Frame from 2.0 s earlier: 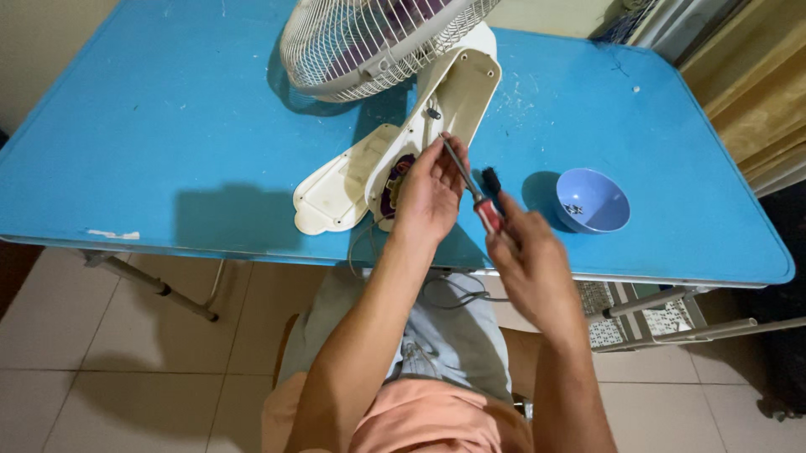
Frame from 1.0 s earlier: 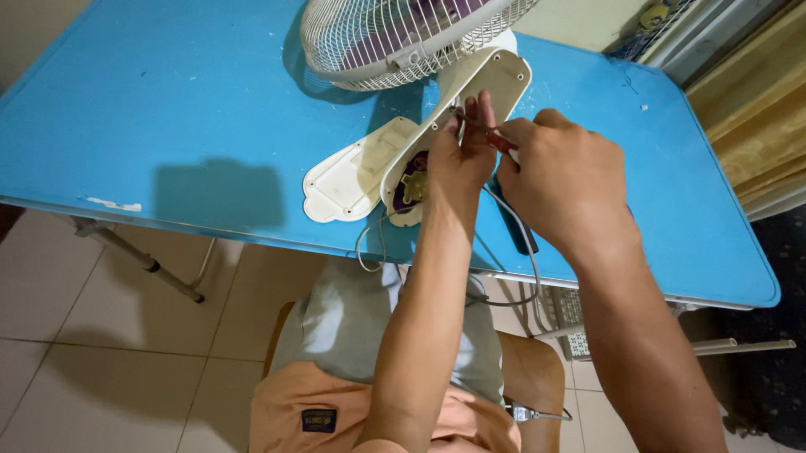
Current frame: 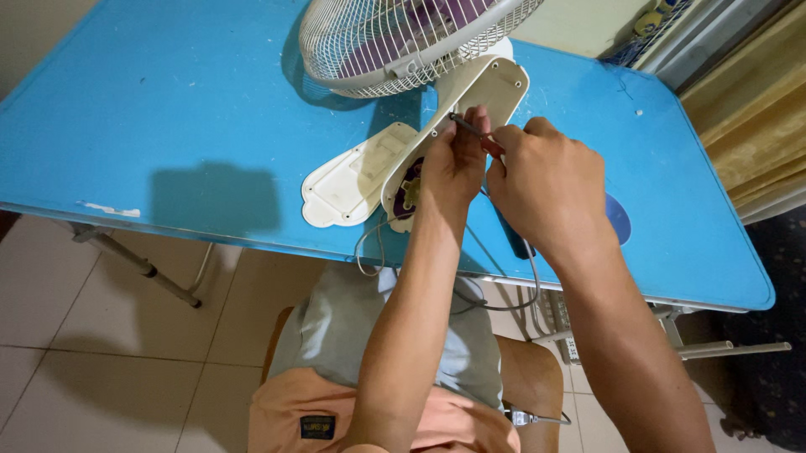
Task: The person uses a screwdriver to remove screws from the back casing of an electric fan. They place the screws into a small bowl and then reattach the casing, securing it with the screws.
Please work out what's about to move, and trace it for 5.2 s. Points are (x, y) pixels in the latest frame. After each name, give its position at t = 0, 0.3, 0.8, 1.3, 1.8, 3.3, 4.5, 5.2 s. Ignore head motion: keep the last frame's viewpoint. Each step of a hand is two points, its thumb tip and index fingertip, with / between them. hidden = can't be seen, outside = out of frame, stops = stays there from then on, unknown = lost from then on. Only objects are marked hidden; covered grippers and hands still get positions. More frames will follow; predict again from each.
left hand: (450, 126)/(464, 113) (445, 151)/(452, 137) (446, 156)/(446, 140) (447, 161)/(444, 147) (443, 164)/(441, 149) (494, 167)/(489, 131) (507, 185)/(505, 149) (487, 175)/(477, 153)
right hand: (505, 159)/(502, 146) (501, 157)/(499, 141) (516, 158)/(511, 124) (489, 137)/(510, 101) (514, 158)/(535, 136) (525, 179)/(542, 162) (524, 185)/(552, 171) (530, 178)/(551, 184)

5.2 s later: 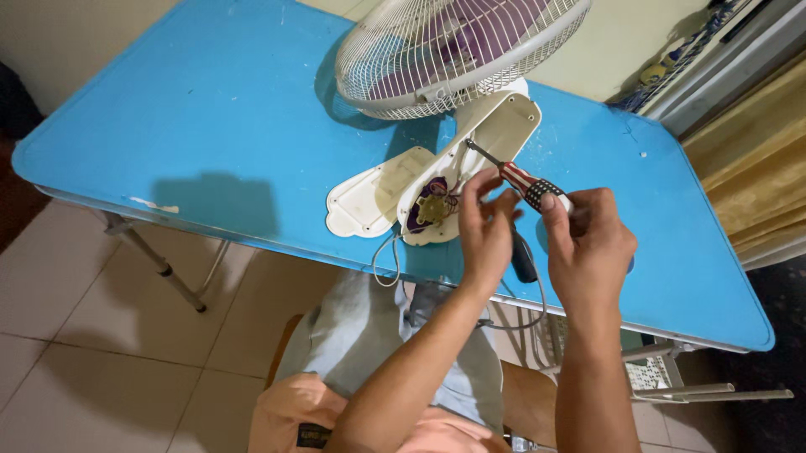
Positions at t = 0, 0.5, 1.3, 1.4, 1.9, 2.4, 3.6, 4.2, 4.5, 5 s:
left hand: (508, 191)/(500, 171) (500, 171)/(522, 181) (509, 179)/(524, 178) (514, 172)/(528, 178) (519, 179)/(528, 181) (516, 175)/(520, 173) (513, 172)/(515, 171) (509, 179)/(515, 173) (512, 175)/(514, 168) (505, 177)/(513, 173)
right hand: (549, 196)/(569, 203) (531, 230)/(548, 197) (549, 203)/(572, 193) (551, 209)/(582, 190) (548, 219)/(577, 196) (544, 223)/(577, 193) (542, 217)/(557, 200) (548, 212)/(558, 212) (536, 215)/(560, 190) (546, 201)/(565, 192)

